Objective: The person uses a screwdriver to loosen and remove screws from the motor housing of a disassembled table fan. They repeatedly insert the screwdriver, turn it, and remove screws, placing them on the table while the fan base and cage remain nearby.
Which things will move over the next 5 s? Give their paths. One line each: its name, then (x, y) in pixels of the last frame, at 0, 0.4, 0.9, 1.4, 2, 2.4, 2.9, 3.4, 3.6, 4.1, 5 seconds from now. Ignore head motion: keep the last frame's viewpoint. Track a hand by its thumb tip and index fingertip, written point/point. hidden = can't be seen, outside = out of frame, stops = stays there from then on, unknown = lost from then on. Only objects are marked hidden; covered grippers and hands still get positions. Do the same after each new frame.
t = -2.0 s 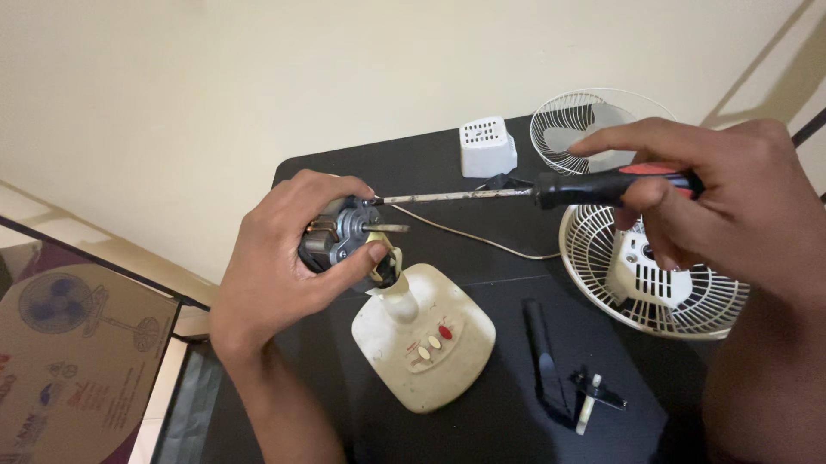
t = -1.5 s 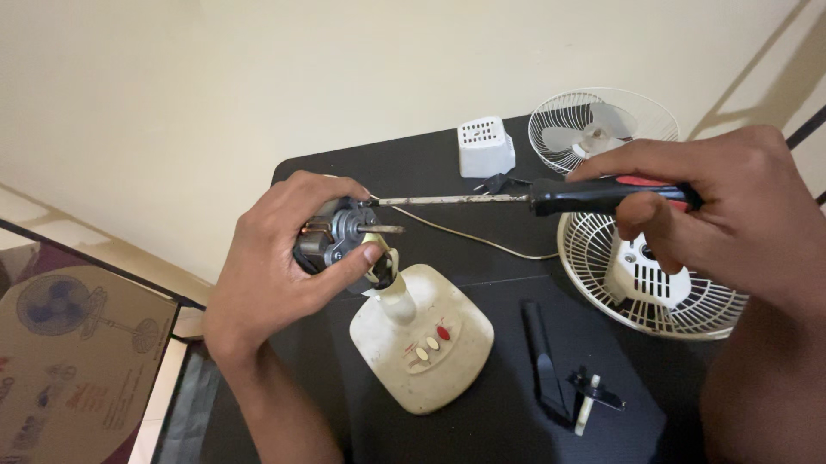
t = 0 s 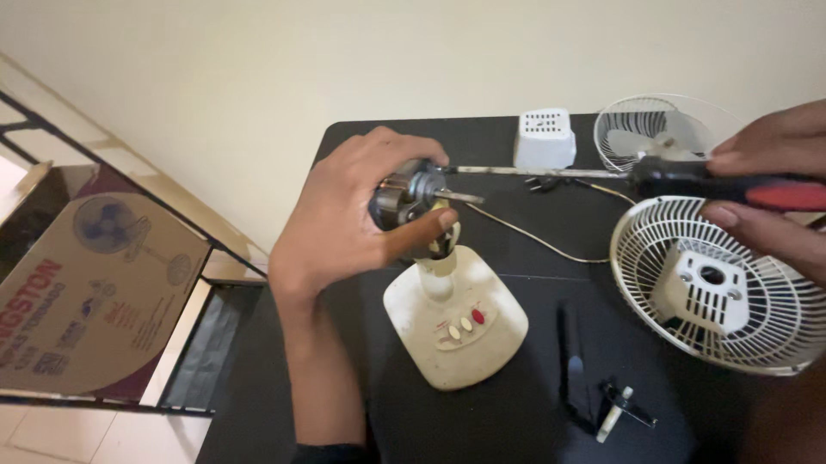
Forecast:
black and red screwdriver: (638, 178) (634, 180) (631, 172) (633, 168) (633, 174) (618, 179) (616, 166) (632, 163) (617, 172) (625, 166) (626, 171)
left hand: (456, 219)/(442, 163) (451, 219)/(436, 170) (450, 221)/(435, 171) (450, 220)/(434, 167) (451, 219)/(434, 166) (442, 215)/(432, 161) (437, 214)/(429, 161) (441, 212)/(434, 159) (439, 214)/(431, 161) (447, 217)/(429, 164) (449, 216)/(431, 165)
right hand: (711, 213)/(713, 174) (693, 205)/(694, 165) (698, 185)/(705, 121) (695, 187)/(707, 176) (675, 188)/(680, 170) (708, 165)/(690, 159) (696, 165)/(680, 129) (696, 193)/(701, 142) (719, 141)/(685, 150) (709, 160)/(687, 114) (679, 191)/(694, 146)

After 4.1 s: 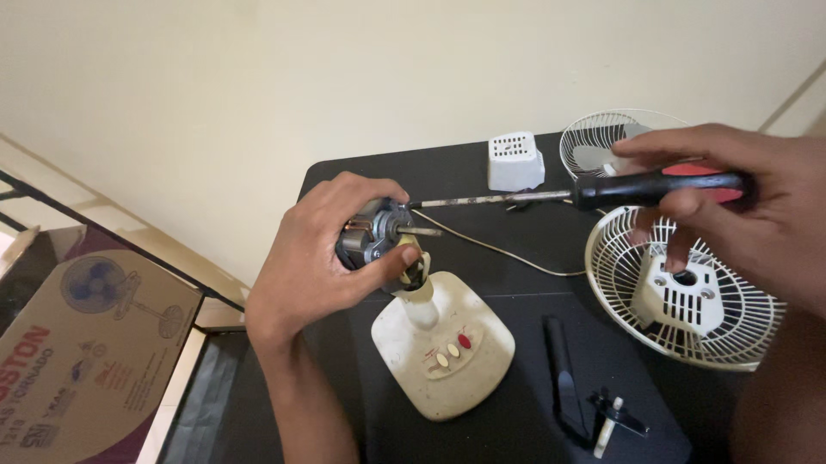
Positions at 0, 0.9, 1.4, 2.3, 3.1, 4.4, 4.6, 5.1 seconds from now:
right hand: (652, 184)/(630, 143) (633, 213)/(641, 170) (654, 185)/(640, 161) (644, 221)/(657, 133) (663, 178)/(635, 134) (679, 176)/(646, 149) (667, 187)/(683, 117) (637, 226)/(645, 181)

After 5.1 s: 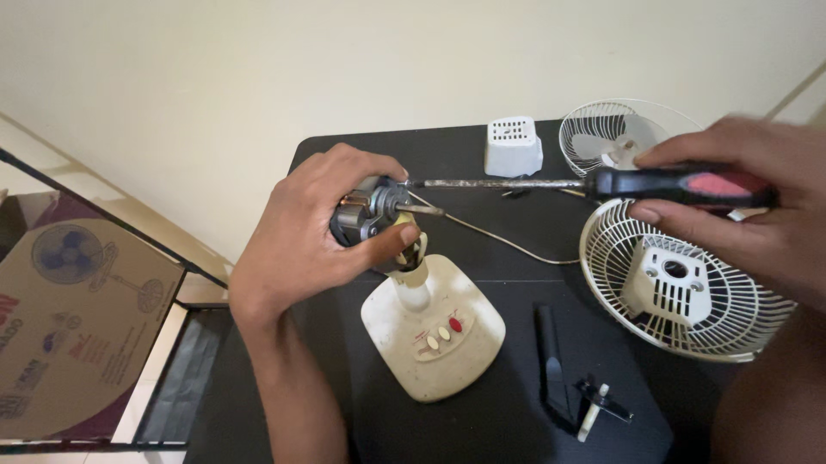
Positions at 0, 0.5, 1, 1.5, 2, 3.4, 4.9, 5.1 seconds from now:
right hand: (640, 213)/(651, 167) (654, 188)/(629, 163) (664, 179)/(628, 142) (648, 226)/(650, 145) (645, 202)/(655, 137) (678, 158)/(670, 126) (632, 221)/(651, 168) (633, 223)/(652, 157)

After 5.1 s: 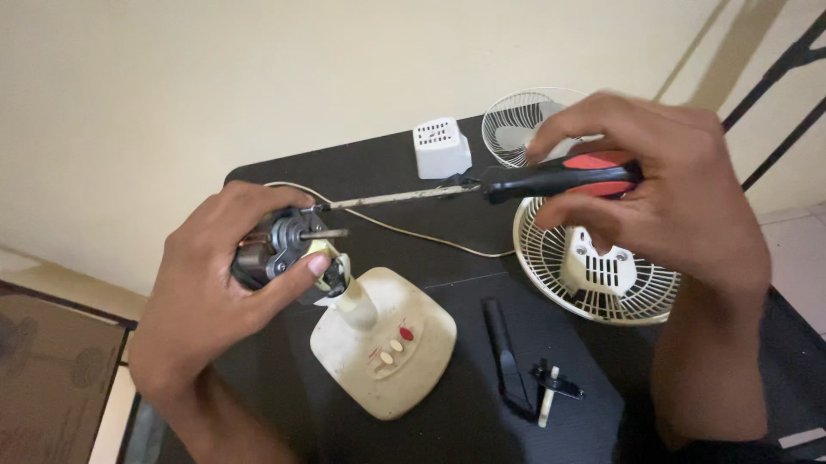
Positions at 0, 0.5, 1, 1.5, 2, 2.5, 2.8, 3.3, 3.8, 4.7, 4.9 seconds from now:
black and red screwdriver: (488, 187) (489, 179) (494, 184) (500, 182) (495, 189) (502, 198) (498, 189) (518, 156) (443, 207) (388, 213) (392, 216)
long silver screw: (316, 209) (316, 209) (316, 209) (316, 209) (316, 209) (316, 209) (316, 209) (316, 209) (316, 209) (336, 208) (335, 211)
left hand: (326, 260)/(305, 206) (328, 260)/(307, 206) (340, 260)/(310, 210) (338, 259)/(311, 209) (337, 260)/(312, 212) (338, 259)/(310, 209) (337, 257)/(312, 210) (334, 257)/(309, 207) (328, 258)/(311, 190) (334, 261)/(304, 196) (335, 262)/(307, 197)
right hand: (538, 219)/(544, 155) (549, 169)/(539, 141) (543, 181)/(539, 138) (554, 170)/(541, 156) (534, 199)/(529, 176) (541, 192)/(530, 181) (539, 205)/(551, 122) (580, 129)/(587, 105) (397, 205)/(397, 189) (343, 227)/(342, 194) (343, 229)/(341, 197)

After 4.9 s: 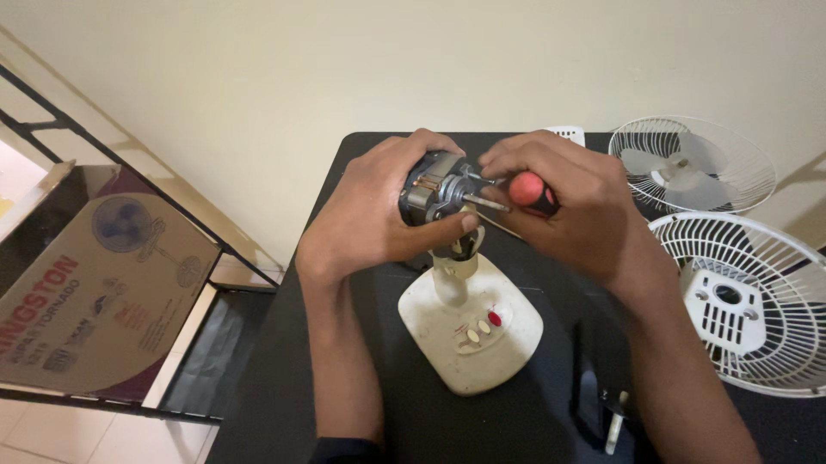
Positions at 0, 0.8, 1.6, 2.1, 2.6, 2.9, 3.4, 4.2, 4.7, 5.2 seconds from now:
black and red screwdriver: (536, 196) (634, 189) (663, 194) (668, 191) (756, 227) (701, 239) (666, 225) (672, 256) (692, 221) (648, 221)
long silver screw: (481, 179) (553, 193) (553, 191) (554, 187) (619, 290) (586, 328) (549, 289) (549, 283) hidden hidden
left hand: (475, 225)/(459, 161) (522, 214)/(494, 157) (533, 183)/(523, 182) (526, 179)/(523, 183) (584, 283)/(589, 279) (584, 312)/(583, 309) (542, 276)/(545, 275) (539, 267)/(552, 263) (616, 292)/(615, 244) (617, 251)/(588, 268)
right hand: (482, 199)/(492, 167) (569, 200)/(576, 188) (581, 202)/(582, 189) (592, 187)/(590, 177) (666, 258)/(665, 216) (632, 273)/(626, 223) (602, 250)/(605, 213) (578, 207)/(600, 213) (677, 130)/(658, 146) (736, 153)/(699, 144)

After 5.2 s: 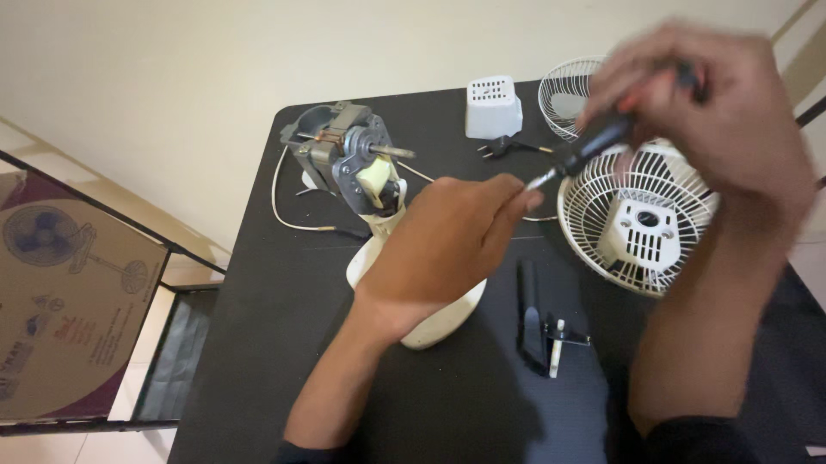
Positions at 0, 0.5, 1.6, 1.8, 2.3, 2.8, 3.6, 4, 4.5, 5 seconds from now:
black and red screwdriver: (568, 162) (528, 233) (541, 181) (538, 182) (538, 183) (536, 184) (535, 183) (549, 173) (553, 177) (552, 169)
left hand: (538, 194)/(517, 215) (500, 253)/(458, 262) (375, 118)/(385, 107) (376, 117)/(385, 117) (390, 121)/(389, 116) (384, 121)/(386, 111) (389, 127)/(392, 122) stops
right hand: (641, 84)/(612, 80) (540, 254)/(518, 226) (554, 194)/(534, 184) (552, 196)/(534, 187) (551, 195)/(531, 187) (548, 193)/(528, 185) (551, 169)/(527, 192) (582, 189)/(580, 163) (588, 192)/(575, 171) (573, 204)/(573, 157)

